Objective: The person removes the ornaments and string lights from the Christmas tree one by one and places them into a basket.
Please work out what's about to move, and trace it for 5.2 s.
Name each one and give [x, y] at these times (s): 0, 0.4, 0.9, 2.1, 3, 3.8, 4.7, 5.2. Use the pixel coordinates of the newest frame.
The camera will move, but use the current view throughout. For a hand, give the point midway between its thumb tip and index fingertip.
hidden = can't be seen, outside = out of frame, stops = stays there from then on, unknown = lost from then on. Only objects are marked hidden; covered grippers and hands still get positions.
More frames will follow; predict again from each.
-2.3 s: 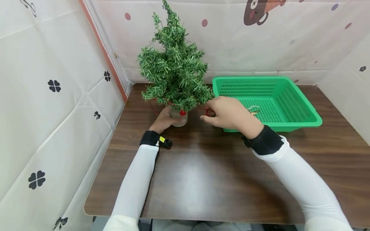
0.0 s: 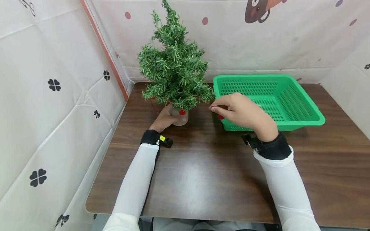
red string lights: [191, 105] [197, 97] [198, 96] [198, 105] [197, 110] [201, 109] stops
right hand: [213, 111] [218, 106] [217, 99] [216, 111] [220, 119] [222, 114] [222, 117] [218, 115]

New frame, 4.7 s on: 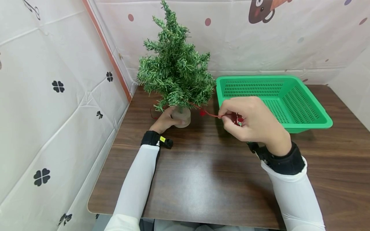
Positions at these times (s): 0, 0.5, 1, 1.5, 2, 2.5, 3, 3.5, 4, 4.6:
red string lights: [203, 112] [203, 111] [200, 113] [205, 112] [193, 128] [211, 111] [213, 108] [202, 111] [201, 115] [199, 121]
right hand: [226, 119] [222, 117] [217, 119] [217, 122] [231, 123] [251, 103] [253, 102] [234, 117] [230, 120] [202, 114]

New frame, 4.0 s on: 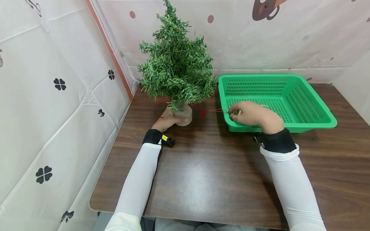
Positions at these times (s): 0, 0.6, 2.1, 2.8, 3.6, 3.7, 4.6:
red string lights: [204, 112] [203, 118] [207, 109] [202, 132] [263, 94] [262, 89] [247, 103]
right hand: [233, 116] [206, 112] [212, 114] [224, 108] [299, 56] [303, 54] [261, 88]

